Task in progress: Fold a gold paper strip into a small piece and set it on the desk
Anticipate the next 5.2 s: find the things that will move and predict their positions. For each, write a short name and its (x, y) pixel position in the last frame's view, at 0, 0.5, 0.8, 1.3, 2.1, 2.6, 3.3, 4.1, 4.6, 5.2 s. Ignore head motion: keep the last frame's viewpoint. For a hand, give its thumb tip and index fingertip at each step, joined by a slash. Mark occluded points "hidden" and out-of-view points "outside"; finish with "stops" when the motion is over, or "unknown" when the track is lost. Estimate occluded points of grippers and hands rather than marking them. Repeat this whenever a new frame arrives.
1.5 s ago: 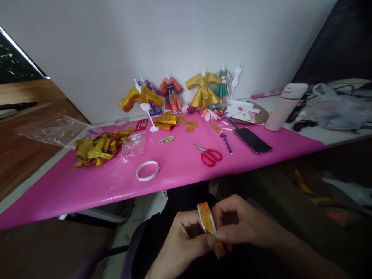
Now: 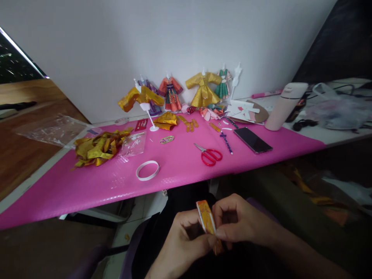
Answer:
gold strip with taped edges: (208, 224) (208, 224) (209, 224) (209, 224) (209, 223) (203, 214) (205, 214) (208, 220) (210, 224) (209, 226)
left hand: (225, 240)/(226, 239) (226, 242)/(228, 241) (226, 241)/(228, 242) (226, 242)/(226, 240) (222, 240)/(225, 240) (212, 223)/(213, 233) (208, 226)/(213, 238) (217, 234)/(217, 241) (213, 239)/(220, 241) (211, 242)/(216, 245)
right hand: (213, 239)/(218, 234) (213, 242)/(220, 236) (214, 241)/(220, 235) (213, 242)/(219, 236) (214, 234)/(219, 232) (220, 223)/(215, 230) (221, 222)/(221, 238) (227, 228)/(225, 239) (227, 223)/(227, 230) (226, 213)/(230, 220)

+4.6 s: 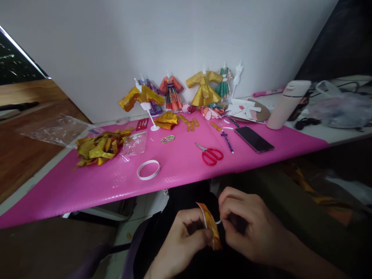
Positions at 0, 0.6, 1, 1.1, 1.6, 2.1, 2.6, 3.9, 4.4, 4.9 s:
gold strip with taped edges: (211, 223) (210, 225) (207, 222) (206, 220) (196, 205) (200, 194) (200, 191) (203, 198) (209, 199) (215, 199)
thin white tape backing strip: (219, 222) (220, 216) (219, 209) (222, 208) (208, 231) (207, 209) (206, 202) (196, 204) hidden hidden
left hand: (214, 238)/(221, 240) (212, 241)/(217, 245) (211, 241)/(216, 244) (210, 239)/(218, 241) (203, 214)/(208, 217) (197, 207)/(201, 200) (204, 207)/(191, 187) (192, 202)/(190, 208) (116, 155)/(113, 152) (121, 151)/(117, 149)
right hand: (228, 223)/(228, 229) (228, 212)/(231, 219) (228, 209)/(233, 217) (229, 207)/(233, 216) (216, 228)/(218, 238) (216, 210)/(215, 217) (216, 204)/(215, 211) (220, 204)/(222, 220) unknown

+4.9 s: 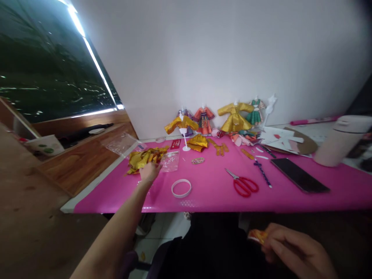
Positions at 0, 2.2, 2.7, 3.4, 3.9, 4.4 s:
gold strip with taped edges: (259, 236) hidden hidden (215, 184) (206, 177) (209, 178)

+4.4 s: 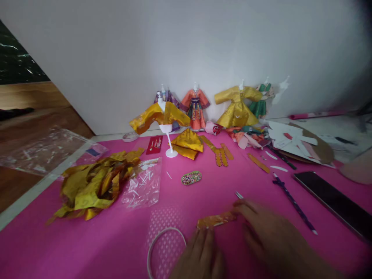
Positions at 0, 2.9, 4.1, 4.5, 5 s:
gold strip with taped edges: (216, 221) (220, 211) stops
white tape roll: (167, 255) (171, 249) (166, 187) stops
green oval tray of colorful beads: (191, 178) (191, 178) (193, 177) (193, 193) (205, 244)
left hand: (211, 260)/(216, 249) (168, 255)/(182, 238) (193, 181)/(192, 174) (188, 199)/(194, 188) (192, 246)/(204, 234)
right hand: (248, 226)/(229, 211) (245, 239)/(229, 231) (246, 238)/(230, 230) (246, 239)/(231, 230) (261, 248)/(250, 251)

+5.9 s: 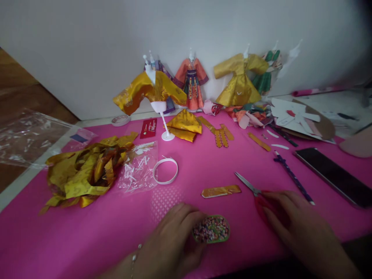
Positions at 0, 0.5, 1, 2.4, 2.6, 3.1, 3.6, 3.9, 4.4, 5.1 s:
green oval tray of colorful beads: (210, 229) (215, 236) (214, 235) (221, 221) (222, 220) (221, 223) (222, 230) (218, 229) (219, 229) (217, 232)
left hand: (199, 238)/(212, 221) (200, 246)/(211, 222) (196, 243)/(210, 221) (191, 225)/(194, 202) (192, 226)/(194, 203) (193, 226)/(196, 206) (197, 250)/(209, 228) (212, 264)/(220, 242) (204, 254)/(217, 236) (210, 264)/(216, 237)
right hand: (263, 207)/(262, 196) (232, 252)/(227, 225) (255, 244)/(248, 256) (232, 232)/(229, 215) (234, 229)/(230, 212) (233, 230)/(229, 212) (234, 237)/(233, 215) (232, 240)/(229, 218) (232, 236)/(229, 214) (231, 242)/(226, 220)

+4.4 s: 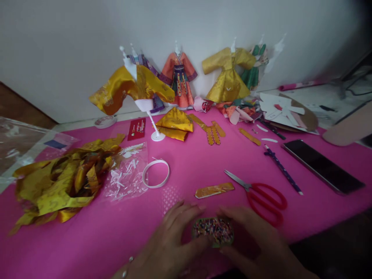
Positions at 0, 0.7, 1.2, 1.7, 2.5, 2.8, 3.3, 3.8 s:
green oval tray of colorful beads: (213, 232) (211, 236) (208, 237) (205, 239) (204, 235) (202, 231) (201, 230) (200, 234)
left hand: (200, 259)/(211, 239) (206, 269)/(210, 240) (200, 258)/(211, 241) (205, 265)/(212, 239) (191, 242)/(204, 237) (199, 259)/(202, 228) (192, 251)/(200, 221) (189, 244)/(201, 226)
right hand: (227, 237)/(222, 215) (225, 244)/(219, 222) (224, 243)/(217, 222) (219, 246)/(211, 224) (214, 240)/(208, 219) (213, 236)/(210, 218) (213, 234)/(209, 217) (214, 236)/(209, 221)

